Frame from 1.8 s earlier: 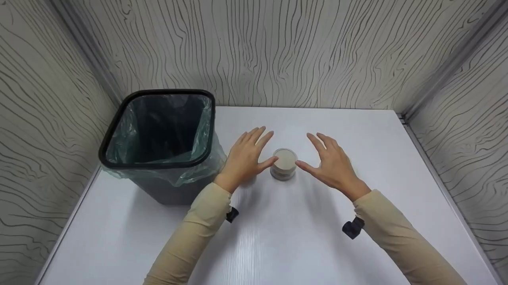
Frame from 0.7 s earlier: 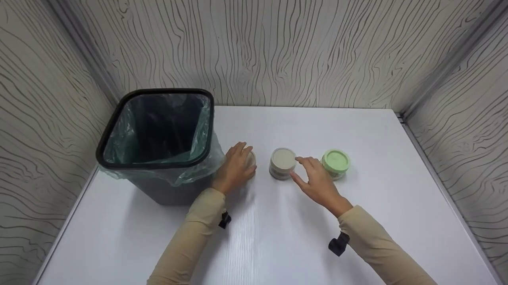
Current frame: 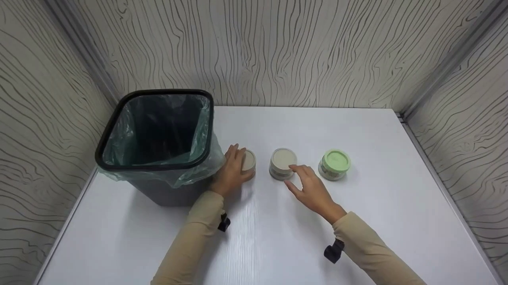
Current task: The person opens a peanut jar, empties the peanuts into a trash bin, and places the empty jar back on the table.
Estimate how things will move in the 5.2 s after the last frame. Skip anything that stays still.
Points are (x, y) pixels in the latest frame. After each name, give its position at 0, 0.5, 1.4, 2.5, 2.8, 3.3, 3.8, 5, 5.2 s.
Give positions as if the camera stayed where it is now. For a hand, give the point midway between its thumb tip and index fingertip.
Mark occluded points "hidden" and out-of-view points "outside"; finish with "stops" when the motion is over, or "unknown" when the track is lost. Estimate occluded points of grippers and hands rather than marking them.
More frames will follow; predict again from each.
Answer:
clear peanut jar: (247, 169) (246, 168) (245, 168) (250, 171) (253, 174) (255, 177) (259, 179) (269, 182) (269, 183)
beige jar lid: (247, 160) (246, 160) (245, 159) (251, 164) (253, 166) (256, 170) (260, 172) (269, 175) (270, 175)
left hand: (255, 167) (252, 166) (251, 166) (257, 171) (260, 173) (263, 177) (266, 178) (276, 181) (277, 182)
right hand: (293, 181) (289, 186) (286, 190) (284, 193) (283, 194) (282, 193) (280, 192) (276, 188) (276, 188)

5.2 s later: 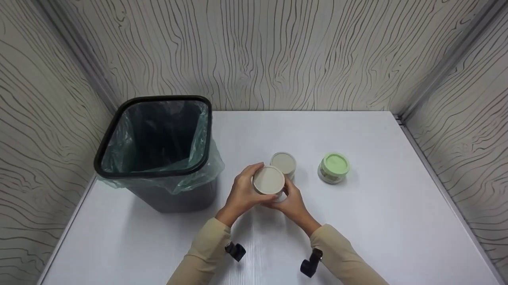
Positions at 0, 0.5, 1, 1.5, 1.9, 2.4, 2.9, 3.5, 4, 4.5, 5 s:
clear peanut jar: (268, 188) (269, 188) (270, 190) (270, 194) (271, 195) stops
beige jar lid: (269, 180) (269, 180) (269, 181) (267, 186) (267, 189) (266, 190) (266, 186) (267, 189) stops
left hand: (276, 186) (277, 187) (277, 187) (275, 191) (279, 195) (277, 197) (278, 192) (277, 195) stops

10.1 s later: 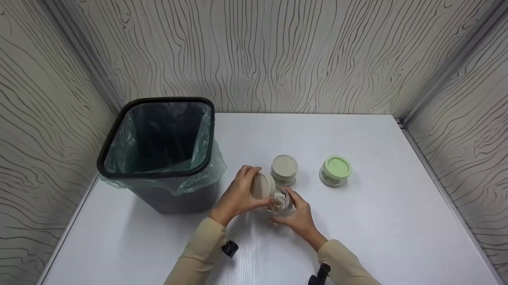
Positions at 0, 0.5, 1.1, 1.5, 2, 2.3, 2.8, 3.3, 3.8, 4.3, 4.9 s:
beige jar lid: (263, 186) (255, 178) (252, 173) (252, 174) (251, 176) (249, 174) (246, 174) stops
left hand: (273, 191) (269, 182) (263, 176) (262, 179) (261, 181) (258, 179) (254, 179) (252, 180) (249, 181) stops

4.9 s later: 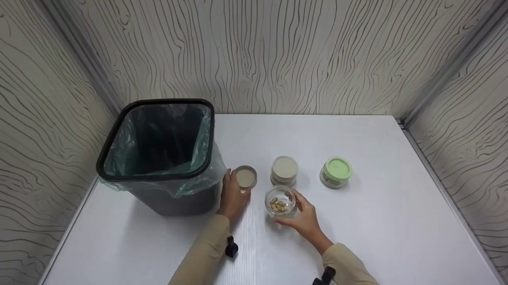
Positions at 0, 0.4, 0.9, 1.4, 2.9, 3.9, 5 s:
clear peanut jar: (281, 201) (281, 201) (283, 198) (282, 198) (274, 196) (274, 189) (260, 167)
left hand: (248, 186) (252, 189) (257, 195) (265, 206) (115, 153) (118, 150) (123, 149)
right hand: (288, 209) (289, 208) (291, 205) (289, 204) (280, 204) (279, 196) (265, 175)

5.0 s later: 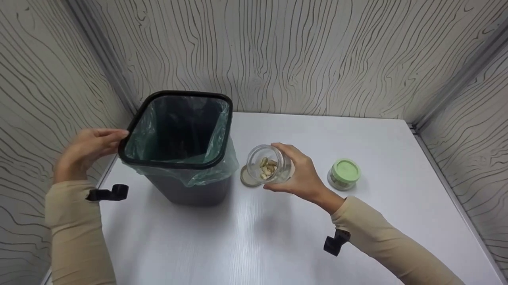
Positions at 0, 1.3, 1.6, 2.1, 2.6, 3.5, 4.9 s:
clear peanut jar: (268, 165) (244, 130) (239, 125) (231, 119) (225, 117) (214, 118) (208, 123)
right hand: (273, 173) (252, 135) (247, 131) (241, 123) (236, 121) (221, 116) (218, 117)

